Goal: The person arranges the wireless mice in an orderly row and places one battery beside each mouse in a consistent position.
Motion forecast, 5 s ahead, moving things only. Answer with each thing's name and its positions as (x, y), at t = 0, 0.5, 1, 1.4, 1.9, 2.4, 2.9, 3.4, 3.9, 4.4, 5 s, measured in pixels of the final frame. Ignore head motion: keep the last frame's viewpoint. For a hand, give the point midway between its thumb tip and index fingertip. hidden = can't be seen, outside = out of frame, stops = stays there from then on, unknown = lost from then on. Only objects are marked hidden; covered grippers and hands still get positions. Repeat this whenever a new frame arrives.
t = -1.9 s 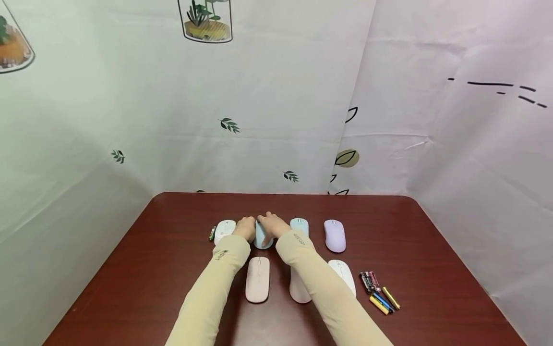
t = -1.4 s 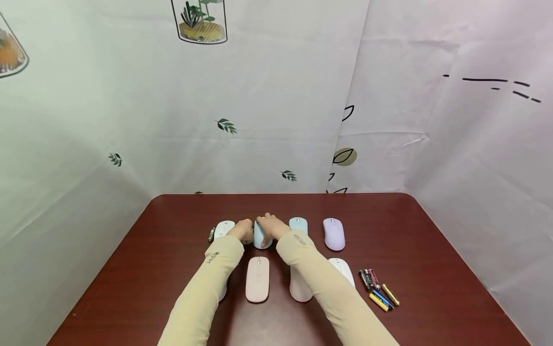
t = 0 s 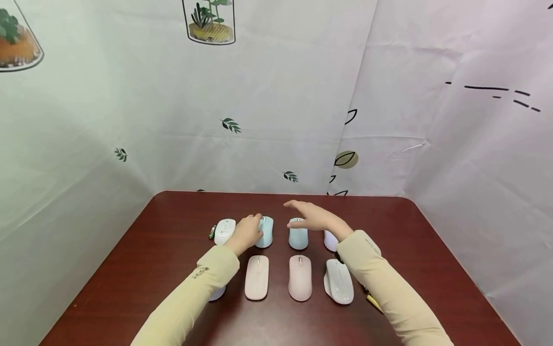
left hand: (257, 226) (292, 233) (333, 267) (351, 286) (361, 277) (363, 283) (367, 288) (368, 289) (369, 287) (370, 282) (353, 283)
right hand: (282, 217) (312, 208) (339, 210) (353, 216) (369, 220) (384, 227) (380, 227) (381, 229) (379, 229) (375, 228) (356, 224)

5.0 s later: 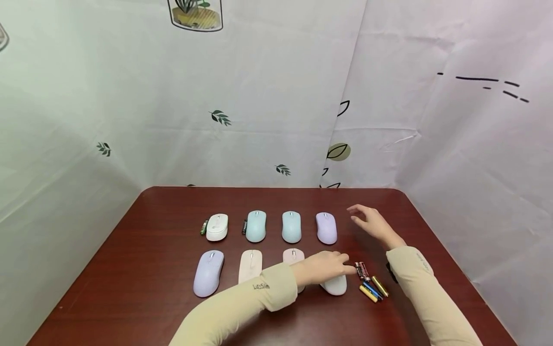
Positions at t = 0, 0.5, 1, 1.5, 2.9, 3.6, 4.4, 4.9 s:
black battery: hidden hidden (298, 243) (280, 239) hidden hidden hidden hidden
left hand: (346, 275) (323, 258) (297, 249) (279, 243) (274, 228) (278, 228) (275, 230) (275, 231)
right hand: (349, 216) (338, 219) (325, 218) (303, 223) (284, 225) stops

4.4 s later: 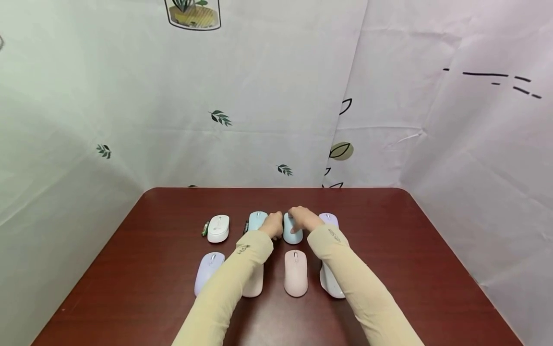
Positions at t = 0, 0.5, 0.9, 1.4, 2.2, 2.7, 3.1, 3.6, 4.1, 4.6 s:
left hand: (277, 231) (277, 232) (276, 227) (284, 223) (334, 254) (357, 289) (367, 299) (369, 307) (379, 307) (377, 313)
right hand: (285, 226) (285, 227) (284, 221) (294, 213) (319, 212) (341, 215) (356, 217) (366, 222) (365, 225) (363, 227)

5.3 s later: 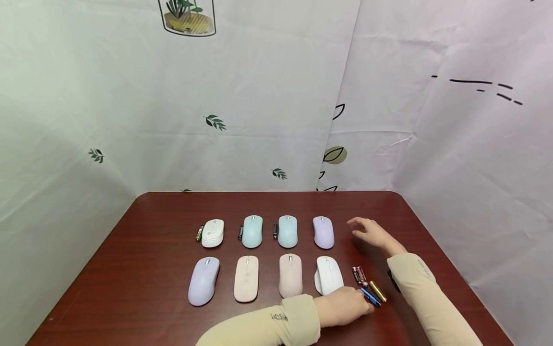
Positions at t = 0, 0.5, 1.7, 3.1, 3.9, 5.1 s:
right hand: (348, 230) (340, 226) (340, 229) (327, 228) (318, 231) (318, 232)

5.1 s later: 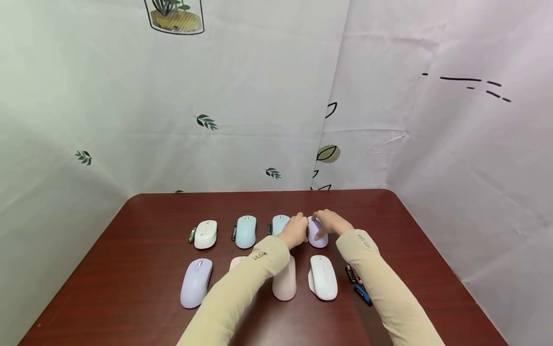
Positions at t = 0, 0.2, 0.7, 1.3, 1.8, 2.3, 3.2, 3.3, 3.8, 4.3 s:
left hand: (303, 238) (302, 235) (303, 231) (308, 229) (313, 231) (311, 231) (311, 235) (310, 236) (316, 235) (335, 255)
right hand: (312, 231) (311, 232) (312, 231) (311, 231) (311, 231) (311, 232) (309, 228) (309, 228) (319, 228) (328, 228)

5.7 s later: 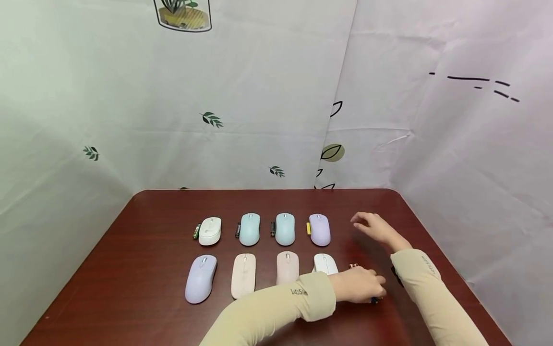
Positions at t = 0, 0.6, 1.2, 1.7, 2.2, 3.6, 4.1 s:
blue battery: hidden hidden (368, 303) (368, 302) hidden hidden (267, 261)
left hand: (374, 304) (373, 300) (370, 302) (364, 301) (369, 298) (294, 265) (266, 265)
right hand: (353, 225) (353, 226) (352, 228) (351, 229) (342, 229) (296, 245) (288, 251)

